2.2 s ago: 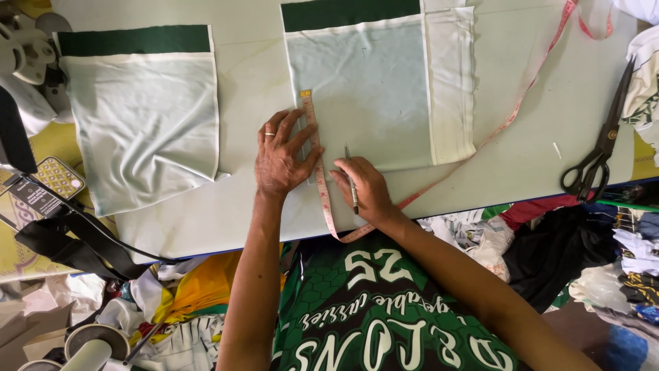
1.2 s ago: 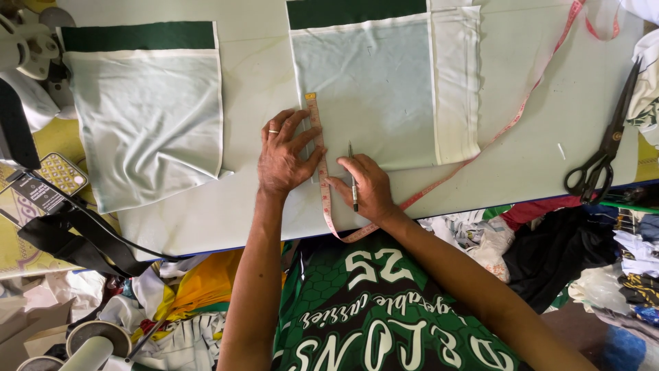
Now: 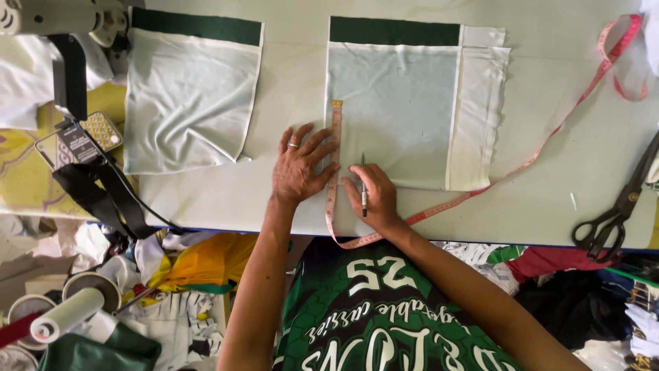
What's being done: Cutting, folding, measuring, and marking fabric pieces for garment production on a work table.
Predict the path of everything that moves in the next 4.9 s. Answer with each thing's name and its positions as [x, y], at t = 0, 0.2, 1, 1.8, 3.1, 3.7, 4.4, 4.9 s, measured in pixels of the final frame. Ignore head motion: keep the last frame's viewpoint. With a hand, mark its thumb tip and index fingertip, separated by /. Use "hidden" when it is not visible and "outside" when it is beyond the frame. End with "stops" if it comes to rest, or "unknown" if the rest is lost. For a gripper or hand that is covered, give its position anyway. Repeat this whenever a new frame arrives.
pink measuring tape: [492, 187] [495, 186] [411, 229] [482, 189] [489, 189] stops

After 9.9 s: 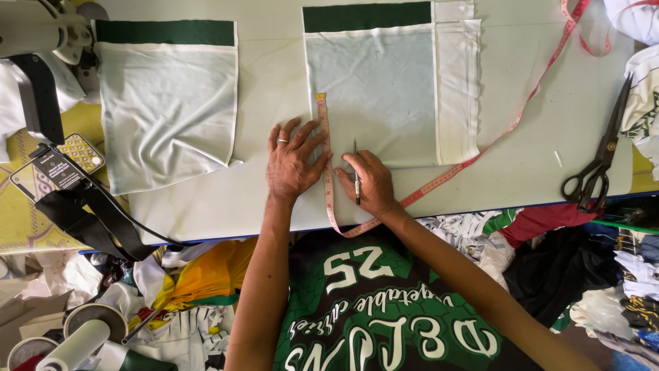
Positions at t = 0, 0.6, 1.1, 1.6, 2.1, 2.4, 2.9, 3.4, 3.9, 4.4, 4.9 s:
black and white pen: [357, 175] [357, 175] [357, 175] [357, 175] [357, 175] [357, 175] [357, 175] [364, 130] [352, 104] stops
right hand: [338, 168]/[343, 158] [338, 168]/[343, 158] [338, 168]/[343, 158] [338, 167]/[343, 158] [338, 168]/[344, 158] [338, 168]/[343, 158] [339, 167]/[343, 158] [347, 122]/[350, 112] [335, 97]/[334, 92] stops

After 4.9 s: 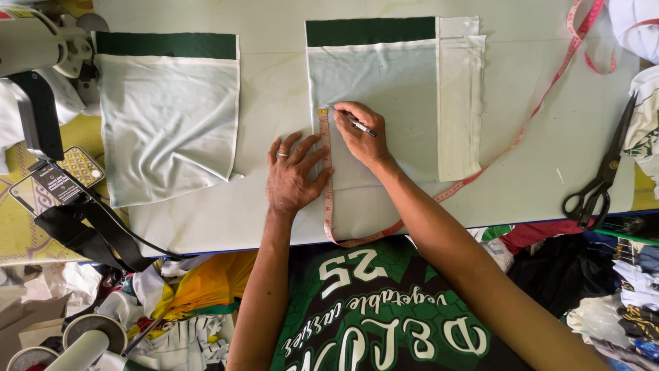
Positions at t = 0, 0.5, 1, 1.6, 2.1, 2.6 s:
pink measuring tape: [484, 169] [483, 168] [484, 169] [485, 177] [597, 159] [554, 120]
black and white pen: [354, 122] [353, 122] [357, 117] [397, 234] outside hidden
left hand: [331, 167]/[326, 150] [331, 167]/[326, 150] [331, 168]/[327, 149] [333, 162]/[332, 149] [331, 161]/[322, 141] [92, 124]/[58, 117]
right hand: [337, 113]/[336, 108] [337, 114]/[336, 109] [342, 112]/[340, 103] [379, 234]/[379, 224] outside [565, 117]/[572, 86]

